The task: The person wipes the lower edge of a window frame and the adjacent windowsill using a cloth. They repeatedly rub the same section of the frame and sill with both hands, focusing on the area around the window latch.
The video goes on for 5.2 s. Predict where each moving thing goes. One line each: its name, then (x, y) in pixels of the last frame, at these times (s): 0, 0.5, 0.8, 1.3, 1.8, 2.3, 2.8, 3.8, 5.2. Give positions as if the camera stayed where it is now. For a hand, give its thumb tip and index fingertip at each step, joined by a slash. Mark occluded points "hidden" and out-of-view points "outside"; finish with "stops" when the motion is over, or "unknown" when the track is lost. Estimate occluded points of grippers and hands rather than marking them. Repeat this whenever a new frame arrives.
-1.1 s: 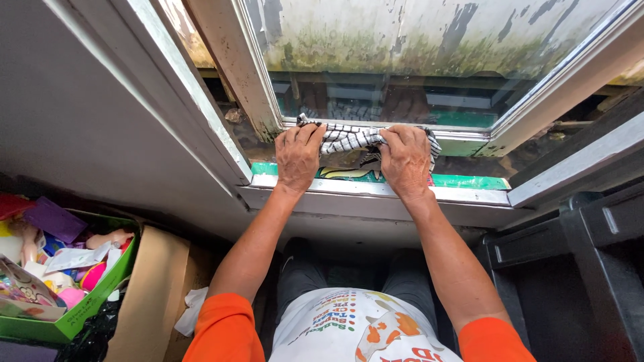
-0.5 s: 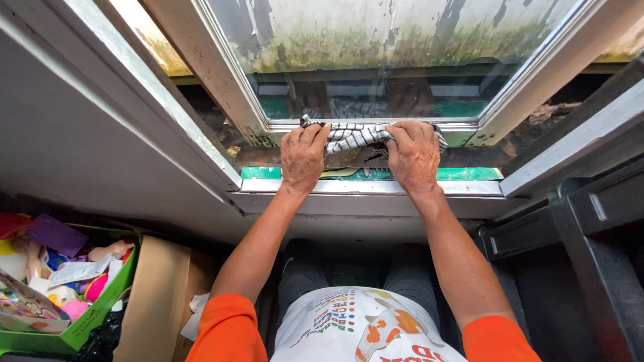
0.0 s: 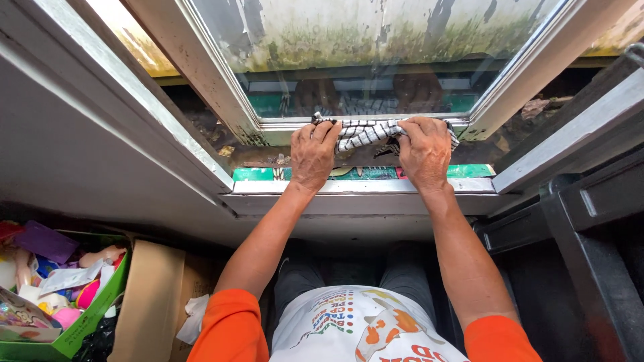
black-and-white checked cloth: (368, 132) (359, 134) (337, 135) (308, 137) (315, 139) (349, 137) (360, 135) (317, 136) (351, 134)
left hand: (330, 136)/(339, 126) (320, 139)/(328, 127) (297, 140)/(306, 129) (269, 142)/(275, 133) (277, 144)/(282, 136) (311, 142)/(317, 132) (322, 141)/(328, 130) (277, 141)/(284, 132) (312, 139)/(320, 128)
right hand: (404, 135)/(400, 126) (393, 137)/(389, 128) (369, 140)/(366, 131) (340, 141)/(337, 131) (349, 143)/(344, 134) (382, 141)/(379, 132) (393, 140)/(390, 131) (350, 141)/(346, 131) (384, 139)/(380, 129)

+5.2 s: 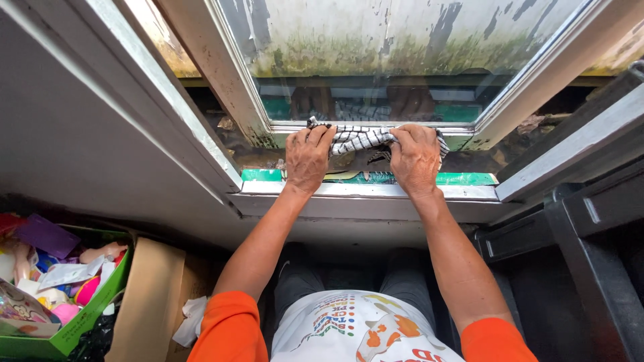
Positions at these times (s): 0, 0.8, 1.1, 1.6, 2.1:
black-and-white checked cloth: (363, 138) (324, 140) (322, 142) (328, 143) (357, 139)
left hand: (325, 141)/(333, 131) (285, 146)/(292, 135) (282, 147)/(290, 135) (290, 147)/(297, 137) (319, 142)/(327, 133)
right hand: (395, 145)/(392, 135) (356, 148)/(352, 138) (353, 148)/(349, 139) (359, 148)/(356, 139) (388, 144)/(385, 135)

